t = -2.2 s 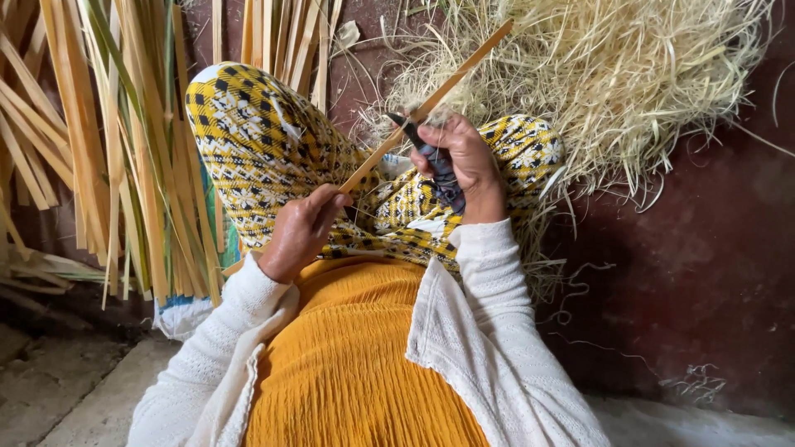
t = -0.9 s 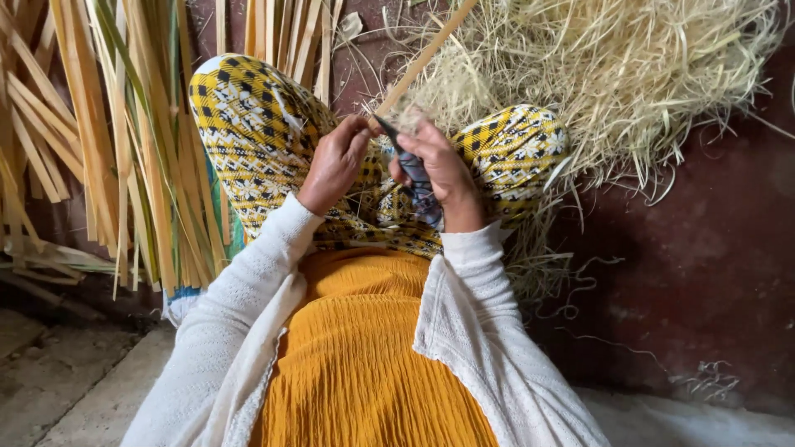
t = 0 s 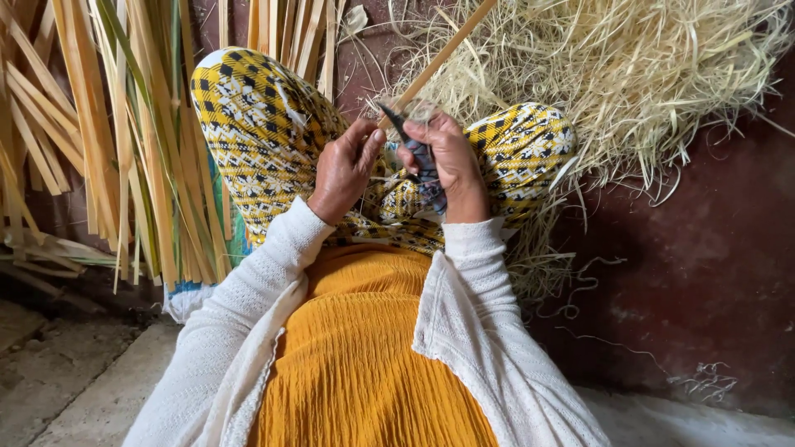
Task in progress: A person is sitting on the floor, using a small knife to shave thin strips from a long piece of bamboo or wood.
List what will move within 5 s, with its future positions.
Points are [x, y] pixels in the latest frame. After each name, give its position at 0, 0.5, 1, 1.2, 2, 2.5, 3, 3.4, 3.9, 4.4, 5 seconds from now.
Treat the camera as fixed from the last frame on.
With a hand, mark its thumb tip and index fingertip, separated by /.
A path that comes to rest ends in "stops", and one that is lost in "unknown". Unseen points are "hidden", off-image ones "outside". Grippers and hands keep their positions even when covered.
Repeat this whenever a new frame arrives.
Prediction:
small knife with cloth-wrapped handle: [420, 153] [441, 126] [492, 96] [552, 85] [406, 156] [428, 119] [465, 88] [564, 76] [412, 159] [445, 142] [510, 111]
tan bamboo strip: [437, 62] [430, 73] [411, 114] [378, 124] [431, 51] [411, 66] [394, 107] [360, 120] [378, 134] [383, 139] [367, 163]
left hand: [382, 132]/[383, 137] [372, 153]/[375, 153] [342, 198]/[346, 203] [322, 195]/[327, 200] [366, 142]/[368, 139] [349, 166]/[354, 163] [330, 197]/[334, 194] [304, 197]/[303, 185] [353, 162]/[356, 156] [345, 181]/[349, 172] [329, 201]/[334, 193]
right hand: [406, 118]/[412, 125] [429, 89]/[440, 98] [500, 56]/[497, 28] [567, 38]/[567, 14] [389, 127]/[392, 121] [418, 84]/[424, 84] [461, 53]/[461, 37] [588, 25]/[592, 12] [393, 128]/[401, 124] [430, 109]/[428, 100] [505, 72]/[503, 49]

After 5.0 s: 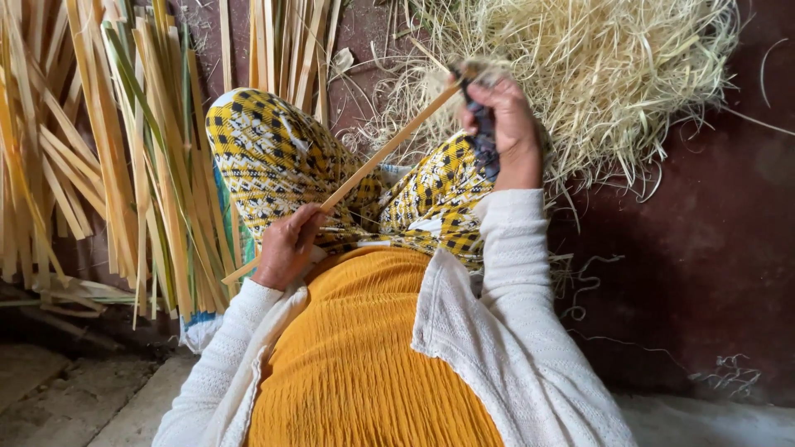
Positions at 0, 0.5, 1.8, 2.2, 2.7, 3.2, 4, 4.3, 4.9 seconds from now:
small knife with cloth-wrapped handle: [481, 120] [522, 102] [393, 157] [391, 157] [410, 145] [429, 115] [415, 137] [391, 158] [417, 129]
tan bamboo strip: [354, 180] [428, 76] [417, 62] [416, 67] [409, 91] [348, 145] [390, 63] [419, 54] [399, 81]
left hand: [322, 220]/[326, 212] [350, 176]/[361, 168] [359, 134]/[370, 134] [358, 132]/[356, 156] [347, 156]/[335, 190] [314, 191]/[310, 211] [332, 148]/[343, 151] [355, 137]/[363, 141] [338, 168]/[349, 168]
right hand: [471, 86]/[467, 67] [532, 63]/[534, 26] [375, 131]/[371, 118] [373, 128]/[372, 119] [392, 115]/[401, 111] [418, 83]/[417, 68] [390, 87]/[405, 84] [374, 131]/[376, 123] [395, 91]/[402, 92]

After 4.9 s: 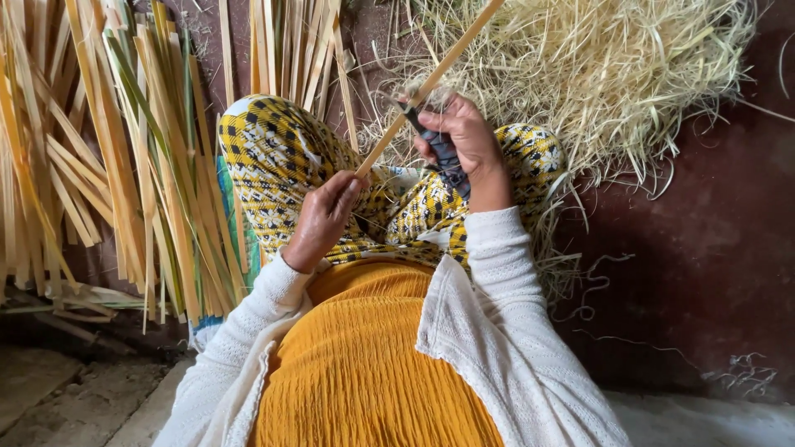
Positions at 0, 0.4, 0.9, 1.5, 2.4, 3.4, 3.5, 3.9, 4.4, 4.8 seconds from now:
small knife with cloth-wrapped handle: [439, 143] [450, 120] [512, 89] [416, 171] [455, 130] [496, 100] [487, 105] [435, 145] [438, 126] [434, 125]
tan bamboo strip: [420, 96] [403, 119] [389, 151] [414, 88] [407, 121] [185, 126] [153, 73] [275, 116] [350, 127] [375, 123]
left hand: [359, 182]/[369, 182] [345, 204]/[357, 204] [323, 228]/[332, 221] [356, 177]/[360, 178] [346, 216]/[351, 206] [163, 109]/[173, 101] [120, 59]/[114, 56] [323, 92]/[320, 96] [273, 142]/[312, 142] [351, 210]/[380, 206]
right hand: [416, 106]/[424, 106] [444, 93]/[465, 87] [514, 43]/[517, 28] [397, 141]/[407, 135] [444, 96]/[440, 75] [499, 59]/[515, 69] [489, 66]/[505, 72] [420, 112]/[433, 108] [434, 94]/[435, 95] [429, 86]/[440, 89]

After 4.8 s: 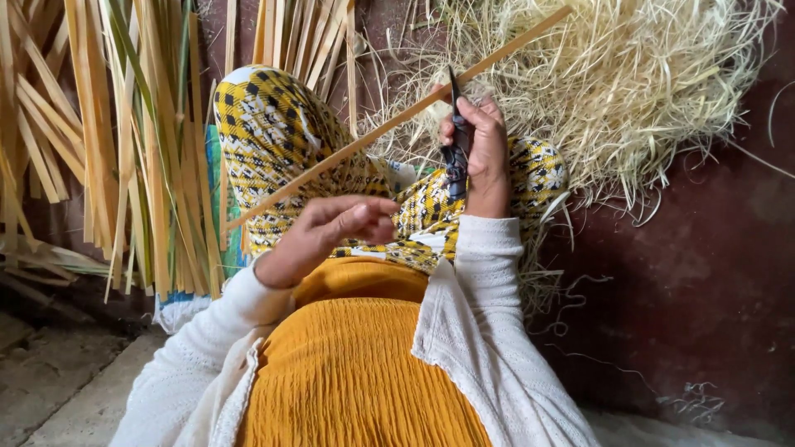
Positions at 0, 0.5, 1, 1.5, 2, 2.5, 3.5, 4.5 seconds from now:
small knife with cloth-wrapped handle: [457, 132] [447, 141] [412, 171] [415, 168] [416, 166] [425, 159] [569, 106] [557, 101]
tan bamboo strip: [397, 120] [458, 78] [450, 72] [448, 73] [452, 71] [460, 75] [431, 97] [181, 99]
left hand: [368, 208]/[394, 207] [384, 142]/[386, 138] [391, 147]/[400, 133] [393, 142]/[397, 143] [394, 140]/[392, 153] [392, 144]/[380, 176] [359, 167]/[367, 160] [185, 141]/[187, 131]
right hand: [458, 91]/[469, 97] [444, 102]/[455, 104] [400, 148]/[410, 102] [400, 139]/[415, 129] [403, 139]/[413, 134] [416, 130]/[429, 131] [591, 68]/[599, 72] [572, 60]/[585, 67]

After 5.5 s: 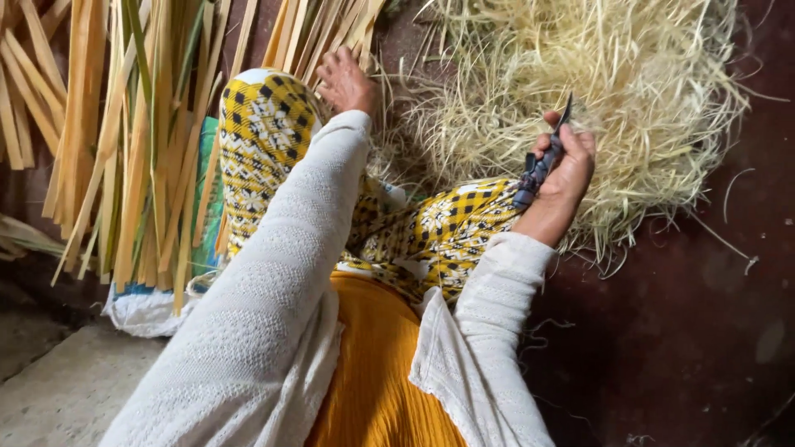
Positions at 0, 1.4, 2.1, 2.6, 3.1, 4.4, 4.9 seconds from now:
small knife with cloth-wrapped handle: [548, 155] [429, 232] [410, 252] [415, 244] [420, 242] [547, 212] [420, 249]
green bamboo strip: hidden [524, 132] [493, 153] [511, 154] [524, 163] [407, 218] [420, 148]
left hand: [352, 88]/[352, 56] [402, 196]/[413, 182] [397, 241]/[414, 207] [403, 236]/[416, 210] [400, 233]/[400, 212] [309, 266]/[318, 245] [361, 209]/[370, 211]
right hand: [565, 124]/[580, 135] [436, 205]/[413, 222] [407, 221]/[397, 220] [417, 225]/[423, 200] [427, 221]/[428, 200] [590, 176]/[603, 139] [416, 215]/[407, 200]

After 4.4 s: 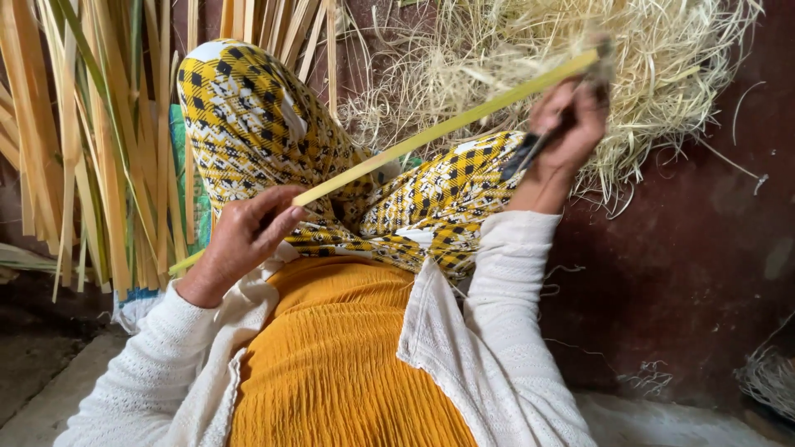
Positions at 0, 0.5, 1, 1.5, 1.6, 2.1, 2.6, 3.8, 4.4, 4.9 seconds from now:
small knife with cloth-wrapped handle: [547, 130] [415, 181] [389, 184] [393, 182] [394, 181] [408, 178] [449, 157] [415, 176] [412, 177] [456, 150]
green bamboo strip: [397, 151] [405, 72] [434, 79] [402, 121] [403, 122] [412, 127] [396, 142] [434, 71] [456, 81] [454, 94]
left hand: [301, 213]/[308, 192] [348, 148]/[358, 151] [365, 153]/[370, 135] [365, 157]/[361, 164] [365, 156]/[354, 170] [362, 163]/[338, 194] [335, 188]/[308, 215] [361, 151]/[367, 150] [362, 162]/[371, 158] [349, 191]/[356, 188]
right hand: [591, 83]/[605, 38] [407, 144]/[395, 129] [375, 155]/[375, 122] [384, 156]/[389, 144] [382, 152]/[387, 145] [398, 148]/[397, 136] [446, 122]/[444, 105] [407, 146]/[417, 121] [406, 149]/[402, 130] [457, 117]/[456, 101]

